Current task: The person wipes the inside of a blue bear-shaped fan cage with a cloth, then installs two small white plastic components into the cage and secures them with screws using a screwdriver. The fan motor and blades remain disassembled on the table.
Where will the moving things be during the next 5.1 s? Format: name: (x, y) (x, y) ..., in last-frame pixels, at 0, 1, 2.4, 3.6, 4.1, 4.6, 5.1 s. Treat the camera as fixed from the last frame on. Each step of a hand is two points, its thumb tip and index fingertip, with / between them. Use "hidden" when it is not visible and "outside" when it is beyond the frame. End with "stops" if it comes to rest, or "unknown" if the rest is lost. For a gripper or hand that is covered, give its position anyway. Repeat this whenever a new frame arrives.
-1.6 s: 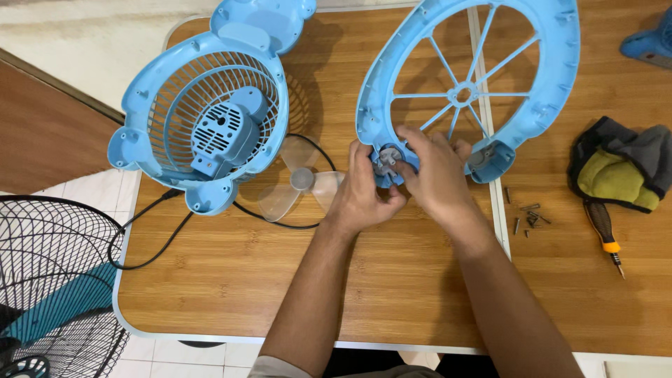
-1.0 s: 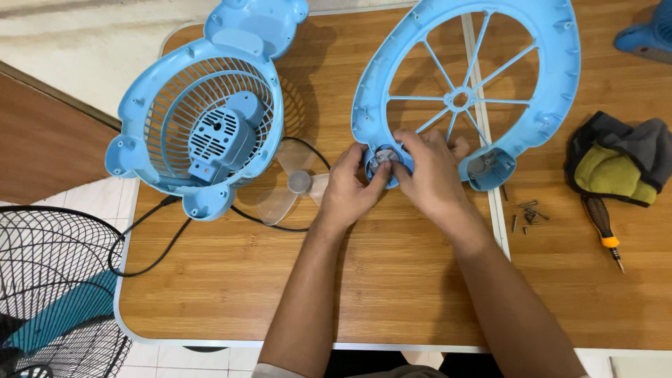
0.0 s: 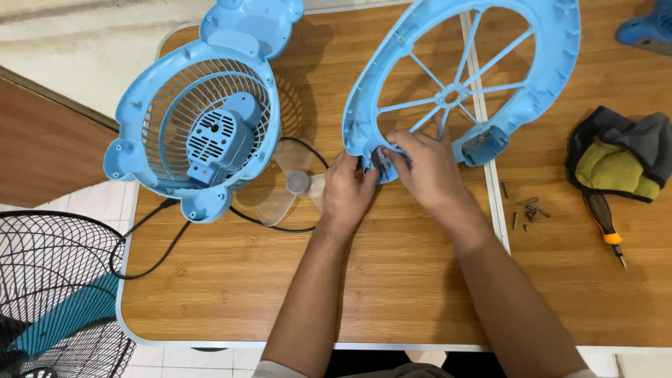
blue bear-shaped fan cover with spokes: (452, 96) (434, 86) (411, 97) (411, 107) (409, 110) (403, 120) (397, 109)
small white plastic paw insert: (382, 161) (380, 157) (376, 163) (376, 176) (375, 179) (364, 182) (364, 182)
left hand: (374, 167)/(368, 144) (377, 164)/(364, 152) (380, 162)/(369, 145) (392, 196)/(371, 177) (393, 197)/(370, 184) (487, 185)/(449, 142) (480, 180)/(443, 134)
right hand: (388, 151)/(387, 142) (389, 155)/(383, 131) (561, 215)/(560, 205) (548, 206)/(552, 199) (560, 204)/(565, 200) (491, 158)/(492, 149) (478, 161)/(469, 151)

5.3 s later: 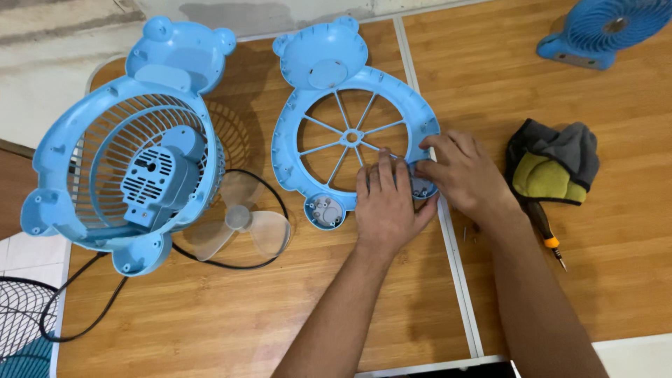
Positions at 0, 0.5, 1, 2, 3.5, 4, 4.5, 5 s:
black and orange screwdriver: (545, 229) (542, 219) (540, 209) (471, 132) (437, 149) (437, 148) (434, 150) (431, 154)
left hand: (435, 197)/(397, 159) (433, 194)/(412, 159) (435, 189)/(417, 163) (435, 190)/(409, 160) stops
right hand: (429, 180)/(421, 172) (450, 161)/(450, 140) (532, 222)/(558, 204) (461, 138)/(472, 125) (423, 159)/(437, 138) (422, 161)/(436, 135) (420, 161)/(442, 130) (428, 164)/(437, 125)

